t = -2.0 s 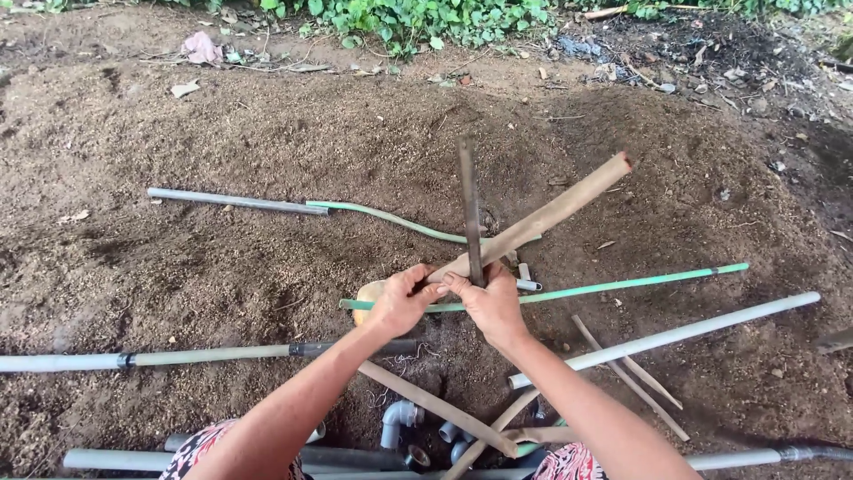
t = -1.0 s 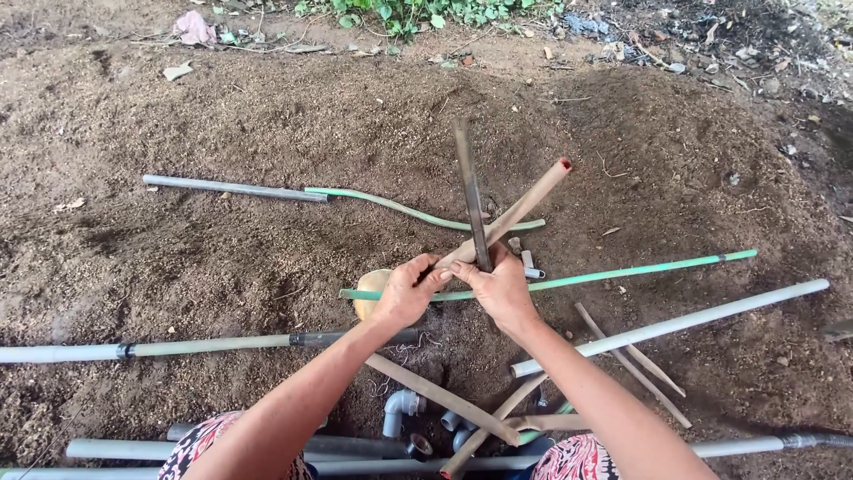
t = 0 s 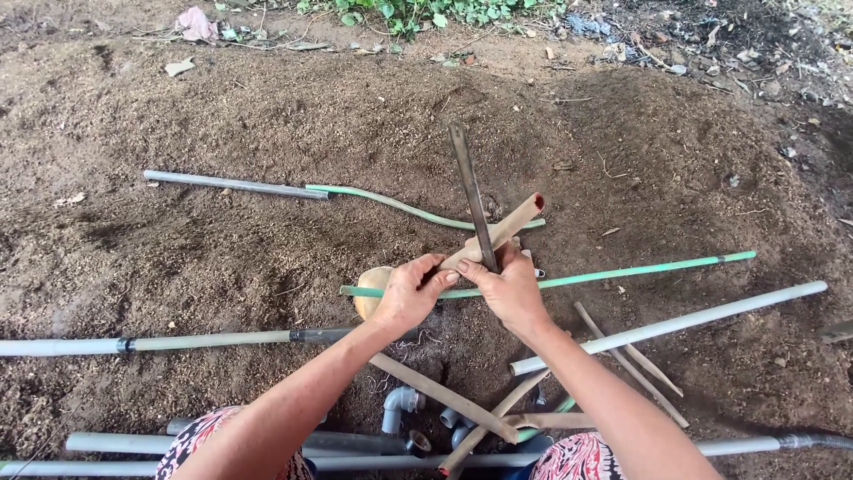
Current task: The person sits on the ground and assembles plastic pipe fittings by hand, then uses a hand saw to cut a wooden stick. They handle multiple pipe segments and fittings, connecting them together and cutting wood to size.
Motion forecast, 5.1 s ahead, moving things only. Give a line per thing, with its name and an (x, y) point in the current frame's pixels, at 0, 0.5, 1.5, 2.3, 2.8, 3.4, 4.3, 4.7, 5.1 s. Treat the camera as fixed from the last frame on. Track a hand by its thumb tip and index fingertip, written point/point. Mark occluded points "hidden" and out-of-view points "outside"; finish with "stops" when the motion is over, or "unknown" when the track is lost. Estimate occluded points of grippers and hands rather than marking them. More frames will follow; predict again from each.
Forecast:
long tan flexible tube: (454, 264) (449, 269) (447, 267) (459, 265) (458, 266) (460, 272) (468, 264) (484, 255) (498, 235)
hacksaw blade: (480, 227) (506, 210) (474, 220) (474, 234) (478, 234) (515, 219) (501, 228) (475, 249) (488, 238)
left hand: (454, 275)/(450, 263) (441, 285)/(437, 268) (453, 288)/(443, 267) (461, 289)/(459, 274) (459, 283)/(451, 269) (451, 292)/(447, 274) (450, 293)/(442, 276) (455, 293)/(447, 279) (441, 287)/(435, 273)
right hand: (456, 263)/(467, 264) (474, 247)/(486, 240) (455, 257)/(466, 246) (459, 262)/(473, 251) (458, 268)/(474, 262) (478, 253)/(491, 256) (465, 259)/(481, 262) (450, 278)/(458, 278) (461, 263)/(472, 263)

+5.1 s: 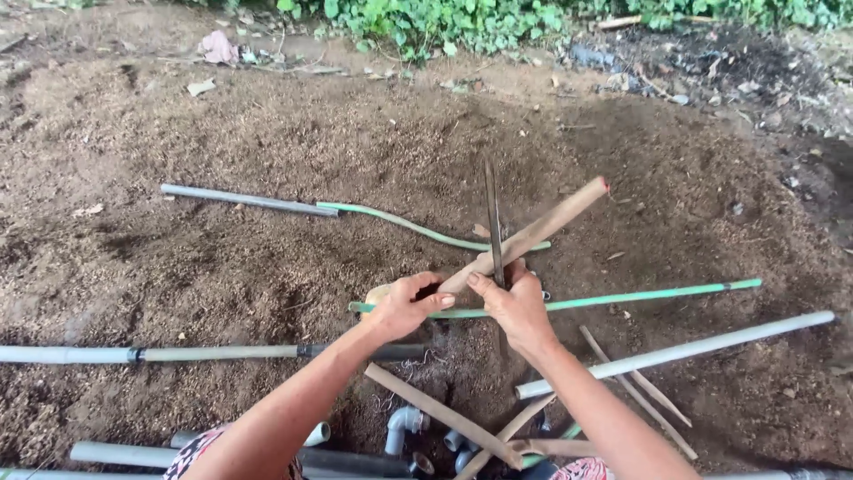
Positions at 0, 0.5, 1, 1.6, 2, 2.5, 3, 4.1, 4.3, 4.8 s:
long tan flexible tube: (507, 251) (511, 246) (521, 238) (534, 235) (555, 224) (570, 214) (581, 196) (606, 210) stops
hacksaw blade: (497, 253) (499, 257) (505, 252) (504, 257) (510, 247) (506, 255) (503, 255) (495, 275) (497, 267) (502, 263)
left hand: (450, 300)/(444, 285) (456, 300)/(447, 282) (453, 297)/(446, 280) (460, 298)/(455, 288) (445, 303)/(442, 280) (460, 304)/(451, 293) (458, 310)/(453, 284) (454, 310)/(450, 296) (448, 319)/(443, 300) (455, 312)/(450, 298)
right hand: (470, 276)/(481, 277) (457, 284)/(467, 284) (473, 271)/(481, 270) (453, 281)/(468, 280) (463, 275)/(472, 272) (459, 285)/(466, 279) (449, 294)/(461, 282) (452, 296)/(461, 289) (458, 294)/(472, 284) (449, 297)/(462, 287)

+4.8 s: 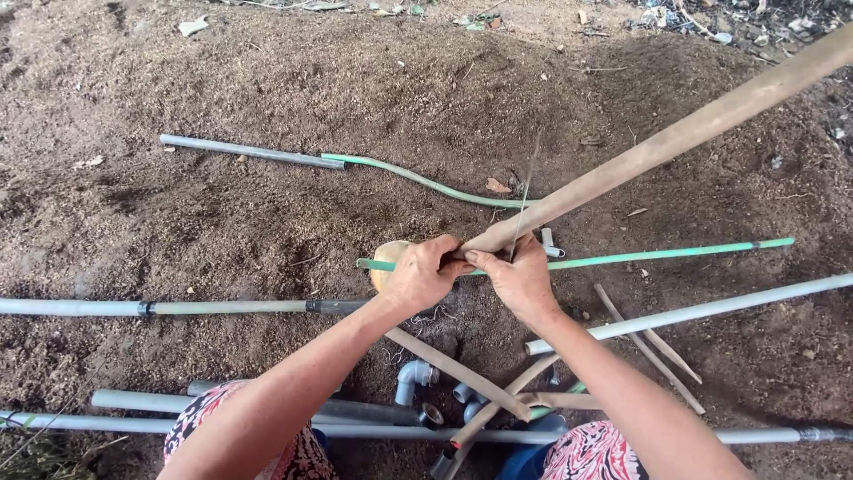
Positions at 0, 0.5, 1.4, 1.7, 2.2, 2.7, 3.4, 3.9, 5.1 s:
long tan flexible tube: (637, 160) (633, 145) (615, 141) (624, 149) (611, 148) (587, 145) (389, 327) (385, 318) (362, 346)
hacksaw blade: (520, 220) (519, 211) (521, 212) (502, 227) (509, 227) (491, 238) (467, 290) (455, 317) (500, 340)
light grey straight PVC pipe: (702, 311) (702, 311) (702, 311) (702, 311) (702, 311) (702, 311) (702, 311) (702, 311) (680, 282)
left hand: (469, 270)/(463, 257) (460, 272)/(454, 250) (466, 276)/(466, 251) (472, 276)/(463, 259) (463, 279)/(458, 258) (466, 282)/(463, 266) (367, 326)/(370, 298) (350, 328)/(354, 303) (329, 319)/(330, 296)
right hand: (463, 255)/(477, 244) (463, 249)/(484, 220) (462, 253)/(474, 237) (466, 255)/(480, 240) (466, 263)/(480, 241) (465, 269)/(474, 257) (485, 372)/(474, 343) (471, 334)/(469, 323) (624, 306)/(643, 304)

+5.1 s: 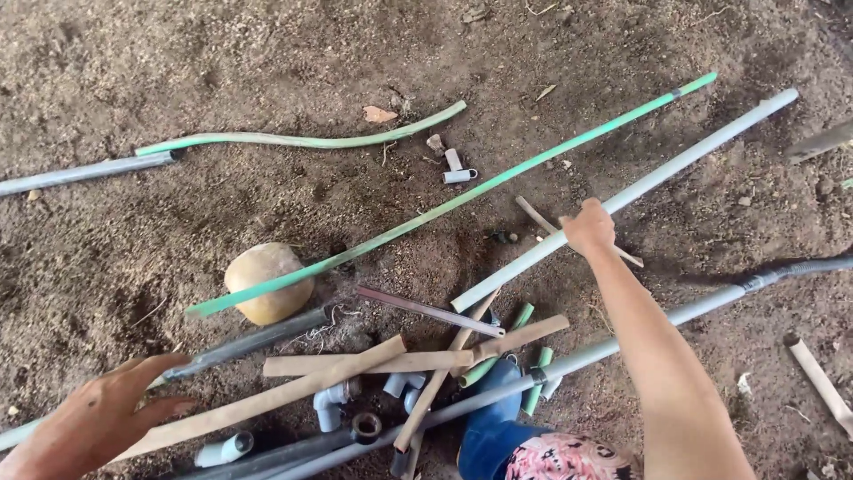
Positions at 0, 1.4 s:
long tan flexible tube: (253, 404) (295, 404)
light grey straight PVC pipe: (624, 199) (629, 149)
left hand: (186, 402)/(185, 362) (194, 416)/(199, 378)
right hand: (566, 220)/(587, 210) (564, 192)/(571, 193)

